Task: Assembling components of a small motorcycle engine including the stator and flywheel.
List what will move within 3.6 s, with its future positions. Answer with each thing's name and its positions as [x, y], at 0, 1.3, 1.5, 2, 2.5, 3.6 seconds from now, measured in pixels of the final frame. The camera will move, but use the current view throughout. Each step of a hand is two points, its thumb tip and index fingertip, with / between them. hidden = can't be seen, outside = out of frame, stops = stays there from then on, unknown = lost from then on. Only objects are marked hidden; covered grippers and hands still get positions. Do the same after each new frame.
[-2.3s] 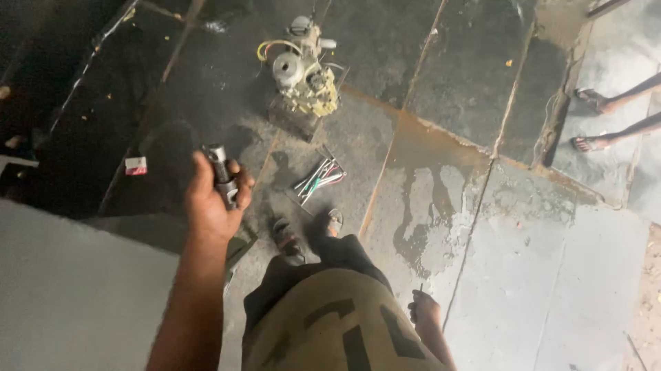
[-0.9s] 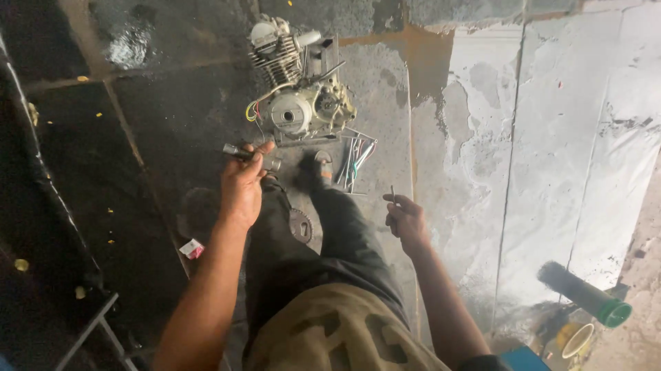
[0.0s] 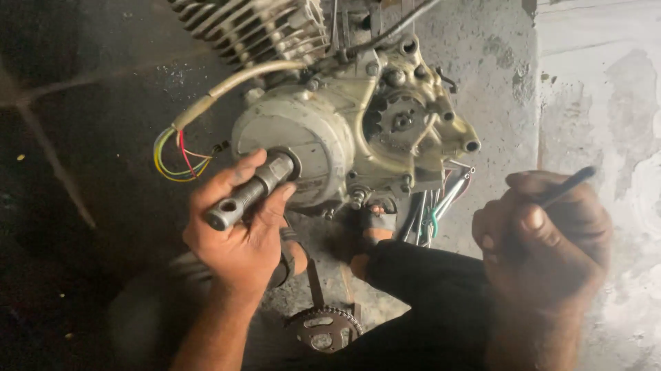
steel flywheel puller tool: [251, 192] [255, 241] [246, 220] [260, 202] [261, 201] hidden
thin metal rod: [553, 196] [605, 304] [603, 302] [583, 293] [571, 290] hidden
left hand: [287, 188]/[244, 169] [290, 237]/[278, 226] [286, 223]/[245, 194] [282, 216]/[273, 176] [290, 210]/[272, 193] [269, 231]/[247, 210]
right hand: [532, 212]/[518, 192] [578, 305]/[582, 277] [573, 305]/[574, 273] [554, 289]/[551, 261] [540, 288]/[538, 255] [543, 280]/[526, 295]

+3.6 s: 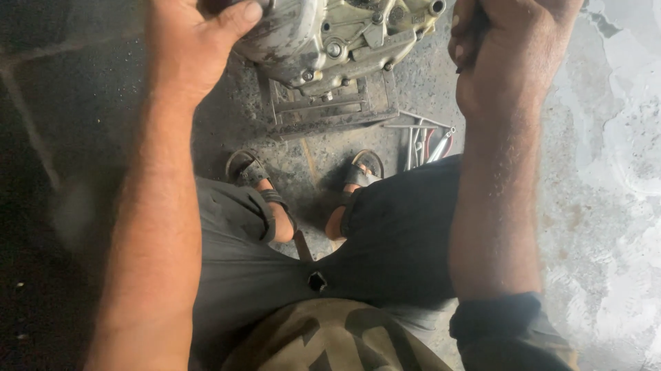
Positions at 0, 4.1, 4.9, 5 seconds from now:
left hand: [258, 11]/outside [276, 18]/outside [246, 17]/outside [245, 18]/outside
right hand: outside [244, 24]/[226, 2] outside outside

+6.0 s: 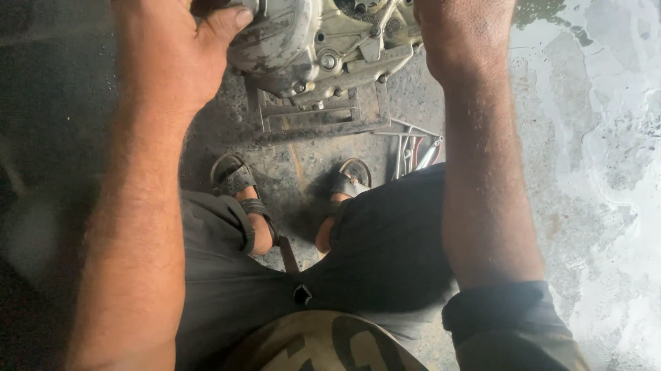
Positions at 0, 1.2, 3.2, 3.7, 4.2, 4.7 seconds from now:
steel flywheel puller tool: [236, 5] hidden [218, 2] [244, 8] outside outside
small motorcycle engine: [318, 43] [318, 43] [318, 43] [318, 43] [318, 43] [326, 5]
left hand: [247, 17]/outside [269, 18]/outside [240, 21]/[223, 2] [275, 33]/[259, 18] outside outside

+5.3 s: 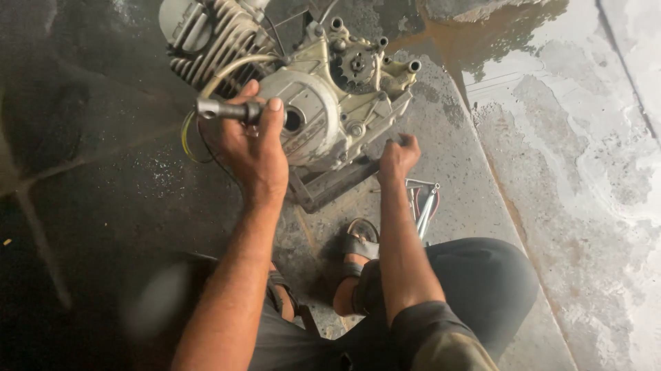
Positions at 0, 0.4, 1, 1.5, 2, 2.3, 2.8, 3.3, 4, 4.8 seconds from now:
steel flywheel puller tool: [240, 111] [228, 117] [328, 126] [367, 53] [327, 99] [344, 92] [352, 89] [411, 90] [396, 107] [408, 105]
left hand: [273, 103]/[256, 90] [265, 109]/[250, 90] [322, 147]/[310, 126] [276, 115]/[239, 60] [345, 159]/[253, 136] [347, 157]/[256, 132] [349, 160]/[257, 134] [263, 123]/[243, 107] [277, 98]/[235, 63] [285, 106]/[264, 72]
right hand: [390, 142]/[396, 134] [393, 141]/[411, 137] [317, 165]/[326, 93] [344, 75]/outside [317, 118]/[329, 70] [337, 106]/[354, 49] [342, 98]/[374, 36] [386, 103]/[396, 86] [396, 124]/[394, 100] [398, 120]/[402, 93]

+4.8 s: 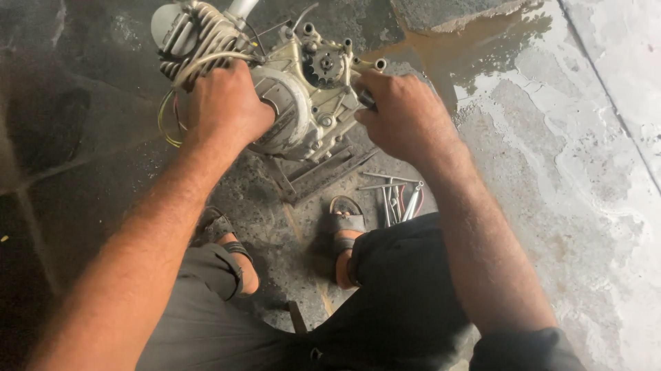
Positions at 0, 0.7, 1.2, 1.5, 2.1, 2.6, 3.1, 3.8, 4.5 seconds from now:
steel flywheel puller tool: [367, 100] [364, 103] [354, 106] [349, 101] [350, 95] [384, 98] [375, 73] [372, 64] [361, 73]
left hand: [254, 106]/[234, 76] [248, 138]/[225, 90] [252, 147]/[229, 78] [254, 150]/[228, 72] [254, 149]/[225, 78] [219, 115]/[219, 104] [223, 113]/[226, 107] [231, 126]/[229, 113] [277, 146]/[267, 147]
right hand: [358, 115]/[360, 89] [347, 126]/[349, 101] [343, 80]/[338, 64] [349, 96]/[344, 54] [348, 88]/[356, 50] [374, 82]/[378, 50] [349, 78]/[359, 73] [345, 59]/[354, 56] [336, 70]/[345, 62]

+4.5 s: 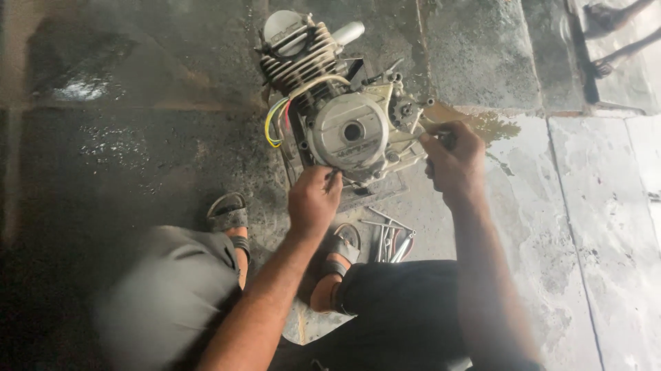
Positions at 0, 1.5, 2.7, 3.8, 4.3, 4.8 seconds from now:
steel flywheel puller tool: [442, 144] [448, 139] [404, 164] hidden [380, 105] [395, 93]
small cover bolts: [330, 180] hidden [360, 189] [333, 174] [323, 175] [324, 177]
left hand: [339, 174]/[330, 172] [375, 183]/[379, 171] [337, 153]/[366, 167] [312, 149]/[335, 154] [287, 148]/[320, 151] [297, 149]/[324, 156]
right hand: [424, 135]/[429, 131] [433, 141]/[446, 141] [386, 168]/[391, 156] [367, 95]/[366, 96] [364, 118]/[369, 113] [402, 97]/[399, 97]

